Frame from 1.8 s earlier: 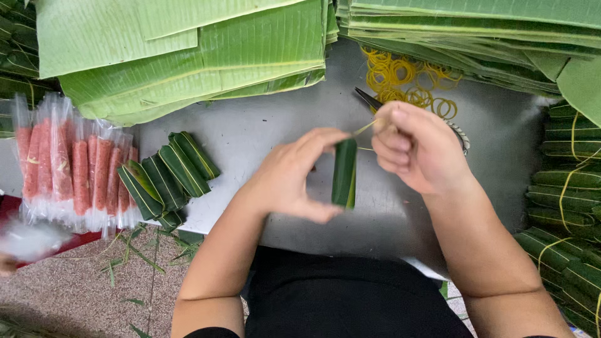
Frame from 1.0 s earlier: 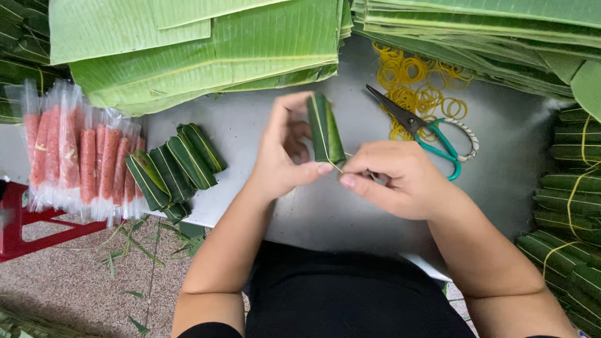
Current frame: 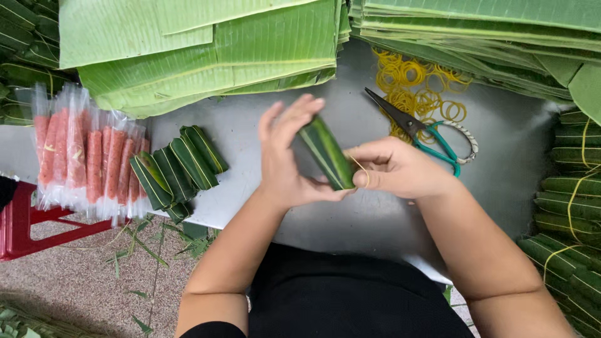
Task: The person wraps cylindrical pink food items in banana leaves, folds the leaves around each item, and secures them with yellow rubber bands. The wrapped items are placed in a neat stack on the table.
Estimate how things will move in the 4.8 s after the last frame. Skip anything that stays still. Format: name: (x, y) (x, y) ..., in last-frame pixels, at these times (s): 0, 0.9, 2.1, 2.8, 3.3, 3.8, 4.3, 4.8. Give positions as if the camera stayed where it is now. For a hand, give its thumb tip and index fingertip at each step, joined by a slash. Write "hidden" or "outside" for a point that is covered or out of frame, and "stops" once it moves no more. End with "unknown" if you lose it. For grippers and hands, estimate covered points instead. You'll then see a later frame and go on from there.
banana leaf wrapped roll: (327, 152) (203, 180) hidden (169, 160) stops
large dark green banana leaf: hidden (486, 12) (391, 1) outside (367, 43) (340, 76) (340, 78) (375, 74)
left hand: (352, 186)/(306, 120) (218, 206)/(170, 148) (251, 158)/(226, 128) (305, 155)/(309, 129) (251, 70)/(285, 50) (252, 127)/(264, 101) (235, 136)/(264, 117) (151, 170)/(199, 154)
right hand: (354, 183)/(325, 161) (380, 61)/(384, 48) (408, 29)/outside outside (322, 131)/(327, 125) (417, 72)/(405, 50) (423, 86)/(426, 52) (432, 78)/(408, 64)

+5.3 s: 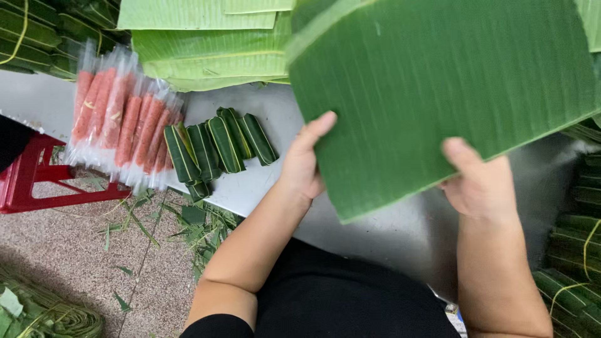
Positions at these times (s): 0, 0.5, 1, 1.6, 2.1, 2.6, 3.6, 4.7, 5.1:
large dark green banana leaf: (432, 94) (428, 90) (221, 53) (339, 101) (138, 91) (382, 103) (331, 163) (339, 161) (339, 161)
small banana leaf pieces: hidden hidden hidden hidden hidden hidden hidden (35, 241) (74, 248)
left hand: (333, 119)/(351, 108) (338, 109)/(348, 105) (239, 63)/(247, 48) (311, 133)/(315, 116) (145, 118)/(157, 91) (320, 170)/(287, 121) (320, 206)/(311, 156) (7, 240)/(19, 211) (87, 240)/(57, 194)
right hand: (449, 140)/(453, 113) (414, 150)/(407, 143) (548, 181)/(525, 183) (392, 164)/(385, 164) (524, 152)/(487, 160) (367, 180)/(374, 148) unknown

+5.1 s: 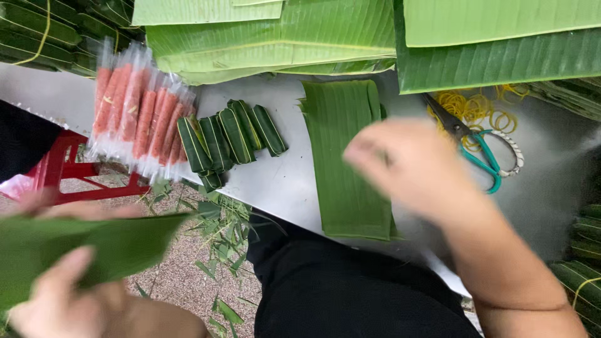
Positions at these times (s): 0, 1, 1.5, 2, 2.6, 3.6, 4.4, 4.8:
small banana leaf pieces: (89, 249) (362, 250) (351, 167) (345, 164) (345, 164) (354, 169) (352, 149) (351, 177)
bunch of leaf wrapped rolls: (220, 141) (220, 141) (220, 141) (238, 122) (245, 120) stops
left hand: (101, 241)/(73, 198) (365, 234)/(373, 227) (169, 175)/(148, 160) (222, 134)/(194, 104) (162, 135)/(135, 117) (346, 213)/(342, 196) (341, 180)/(343, 165) (339, 243)/(348, 228)
right hand: (353, 162)/(355, 153) (357, 217)/(376, 204) (364, 201)/(343, 185) (344, 212)/(323, 196) (333, 226)/(324, 197) (369, 210)/(368, 190) (367, 181)/(357, 163) (367, 202)/(354, 183)

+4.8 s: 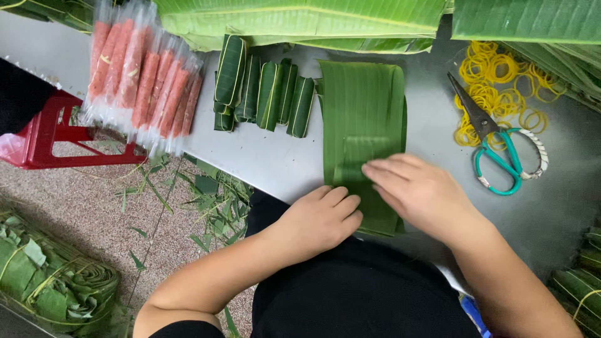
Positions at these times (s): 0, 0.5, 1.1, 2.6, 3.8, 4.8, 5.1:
banana leaf wrapped roll: hidden hidden (369, 161) (353, 161) (356, 183) (363, 187) (385, 198)
left hand: (345, 228)/(355, 213) (341, 220)/(346, 208) (360, 176)/(359, 158) (364, 179)/(363, 127) (361, 233)/(339, 141) (362, 230)/(361, 156) (363, 223)/(392, 172)
right hand: (378, 188)/(367, 166) (372, 233)/(367, 176) (378, 192)/(370, 167) (375, 156)/(365, 113) (361, 225)/(351, 169) (382, 192)/(372, 161) (401, 176)/(385, 170)

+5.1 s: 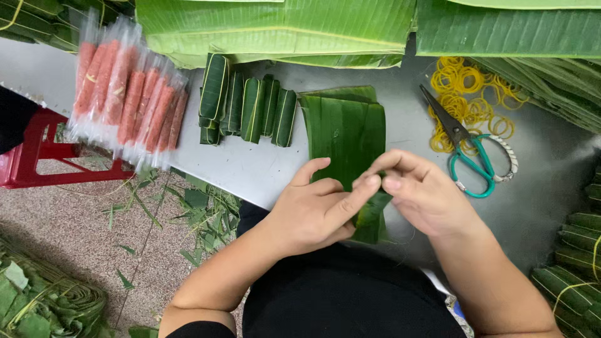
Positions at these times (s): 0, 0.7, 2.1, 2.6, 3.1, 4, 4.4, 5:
banana leaf wrapped roll: (371, 202) (360, 211) (317, 172) (332, 203) (347, 212) (270, 119) hidden hidden
bunch of leaf wrapped rolls: (241, 103) (241, 103) (241, 103) (241, 103) (241, 103) (241, 103) (253, 104) (326, 167)
yellow rubber band: hidden hidden (336, 191) (372, 172) (370, 211) hidden hidden hidden
left hand: (351, 227)/(377, 176) (366, 252)/(351, 167) (303, 197)/(334, 134) (358, 226)/(314, 167) (352, 256)/(356, 163) (174, 84)/(174, 78) (234, 77)/(227, 67) (328, 242)/(281, 119)
right hand: (386, 180)/(371, 175) (478, 114)/(489, 107) (349, 233)/(349, 219) (362, 194)/(352, 151) (374, 185)/(352, 176) (470, 101)/(476, 98) (266, 89)/(283, 58) (331, 221)/(363, 105)

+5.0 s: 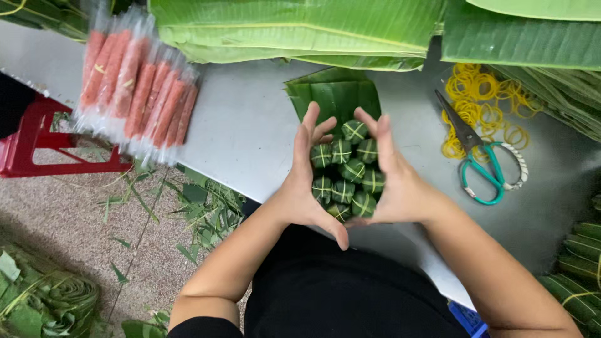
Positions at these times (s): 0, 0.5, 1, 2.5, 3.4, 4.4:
bunch of leaf wrapped rolls: (347, 172) (364, 173) (341, 185) (261, 227) hidden (244, 229)
left hand: (339, 247)/(302, 121) (365, 243)/(336, 126) (333, 201)/(329, 141) (294, 242)/(222, 212) (270, 232)/(235, 198) (285, 242)/(214, 222)
right hand: (343, 225)/(388, 112) (361, 228)/(403, 130) (347, 205)/(349, 136) (501, 123)/(500, 114) (224, 240)/(216, 227) (283, 214)/(269, 205)

